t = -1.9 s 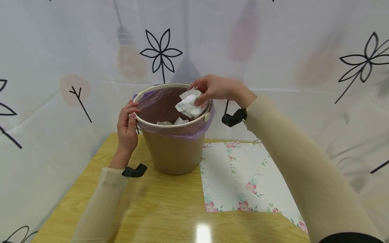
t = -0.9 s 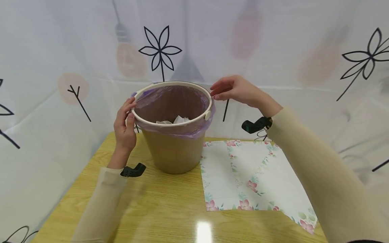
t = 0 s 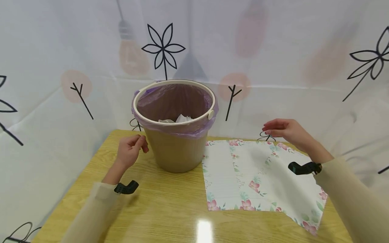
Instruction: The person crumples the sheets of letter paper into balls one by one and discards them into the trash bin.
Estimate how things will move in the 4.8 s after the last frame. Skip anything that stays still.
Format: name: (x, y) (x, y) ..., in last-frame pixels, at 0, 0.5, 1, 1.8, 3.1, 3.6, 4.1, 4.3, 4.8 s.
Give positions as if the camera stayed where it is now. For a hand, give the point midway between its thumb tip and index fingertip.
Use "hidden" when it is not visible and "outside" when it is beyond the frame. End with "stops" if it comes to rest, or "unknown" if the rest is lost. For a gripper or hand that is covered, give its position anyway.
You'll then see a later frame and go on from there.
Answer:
floral letter paper sheet: (286, 187) (286, 187) (286, 187) (284, 186) (273, 174) (264, 172) (256, 174) (251, 174) (250, 172)
left hand: (150, 143) (179, 174) (209, 178) (242, 170) (248, 172) (249, 168) (255, 164) (258, 164) (258, 162)
right hand: (273, 129) (295, 155) (313, 162) (315, 168) (302, 165) (287, 163) (270, 164) (265, 163) (265, 157)

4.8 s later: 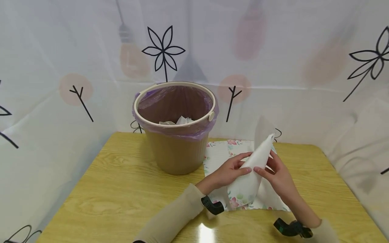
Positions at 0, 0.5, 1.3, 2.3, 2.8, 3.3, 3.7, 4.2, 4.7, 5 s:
floral letter paper sheet: (251, 173) (249, 169) (246, 167) (248, 172) (243, 167) (245, 167) (243, 169) (246, 172) (246, 175) (245, 175)
left hand: (259, 162) (254, 157) (248, 153) (253, 152) (247, 150) (247, 155) (247, 158) (249, 157) (251, 162) (251, 161)
right hand: (266, 158) (263, 159) (262, 161) (261, 165) (260, 162) (261, 156) stops

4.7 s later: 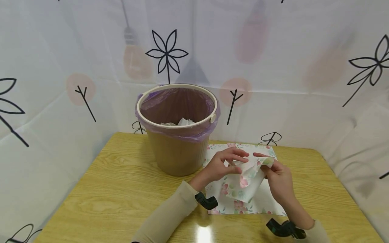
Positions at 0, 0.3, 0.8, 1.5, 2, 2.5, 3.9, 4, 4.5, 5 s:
floral letter paper sheet: (246, 177) (245, 178) (243, 179) (239, 181) (245, 179) (245, 181) (241, 181) stops
right hand: (263, 160) (262, 161) (261, 163) (254, 163) (262, 165) (261, 167) (255, 167) (255, 167) (253, 170) (257, 170)

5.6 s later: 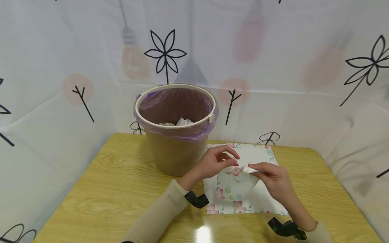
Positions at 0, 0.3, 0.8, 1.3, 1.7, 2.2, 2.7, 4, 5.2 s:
floral letter paper sheet: (238, 180) (239, 177) (242, 178) (239, 176) (239, 172) (242, 176) (242, 173) (238, 166) (240, 169)
left hand: (243, 160) (245, 170) (252, 166) (250, 160) (248, 158) (252, 165) (251, 166) (244, 160) (244, 163)
right hand: (257, 172) (256, 171) (259, 166) (255, 166) (252, 164) (257, 164) (256, 165) (253, 164) (251, 167)

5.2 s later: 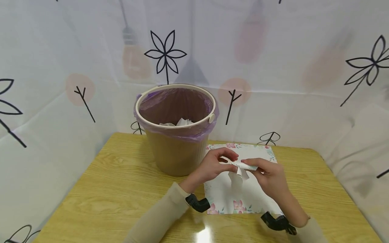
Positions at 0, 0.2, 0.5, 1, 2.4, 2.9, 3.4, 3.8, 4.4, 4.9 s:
floral letter paper sheet: (240, 169) (241, 171) (239, 172) (237, 174) (241, 173) (236, 177) (239, 177) (238, 174) (238, 171) (241, 170)
left hand: (244, 163) (247, 164) (245, 163) (245, 160) (239, 175) (241, 169) (241, 173) (240, 172) (243, 167) (245, 173)
right hand: (251, 167) (252, 167) (250, 167) (245, 165) (250, 165) (243, 169) (243, 168) (245, 166) stops

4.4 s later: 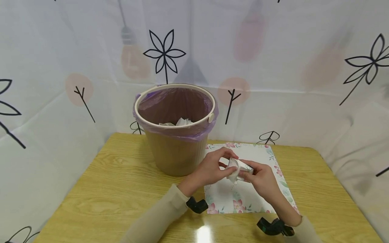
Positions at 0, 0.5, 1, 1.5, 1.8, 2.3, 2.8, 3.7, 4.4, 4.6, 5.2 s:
floral letter paper sheet: (238, 170) (240, 170) (237, 166) (238, 168) (238, 168) (240, 167) (245, 165) (248, 163) (249, 147) (250, 144) (251, 130)
left hand: (243, 166) (245, 172) (243, 165) (243, 163) (237, 163) (218, 163) (190, 166) (131, 113) (149, 112) stops
right hand: (244, 167) (246, 168) (242, 165) (242, 166) (244, 165) (250, 163) (253, 162) (257, 159) (258, 145) (260, 141) (260, 128)

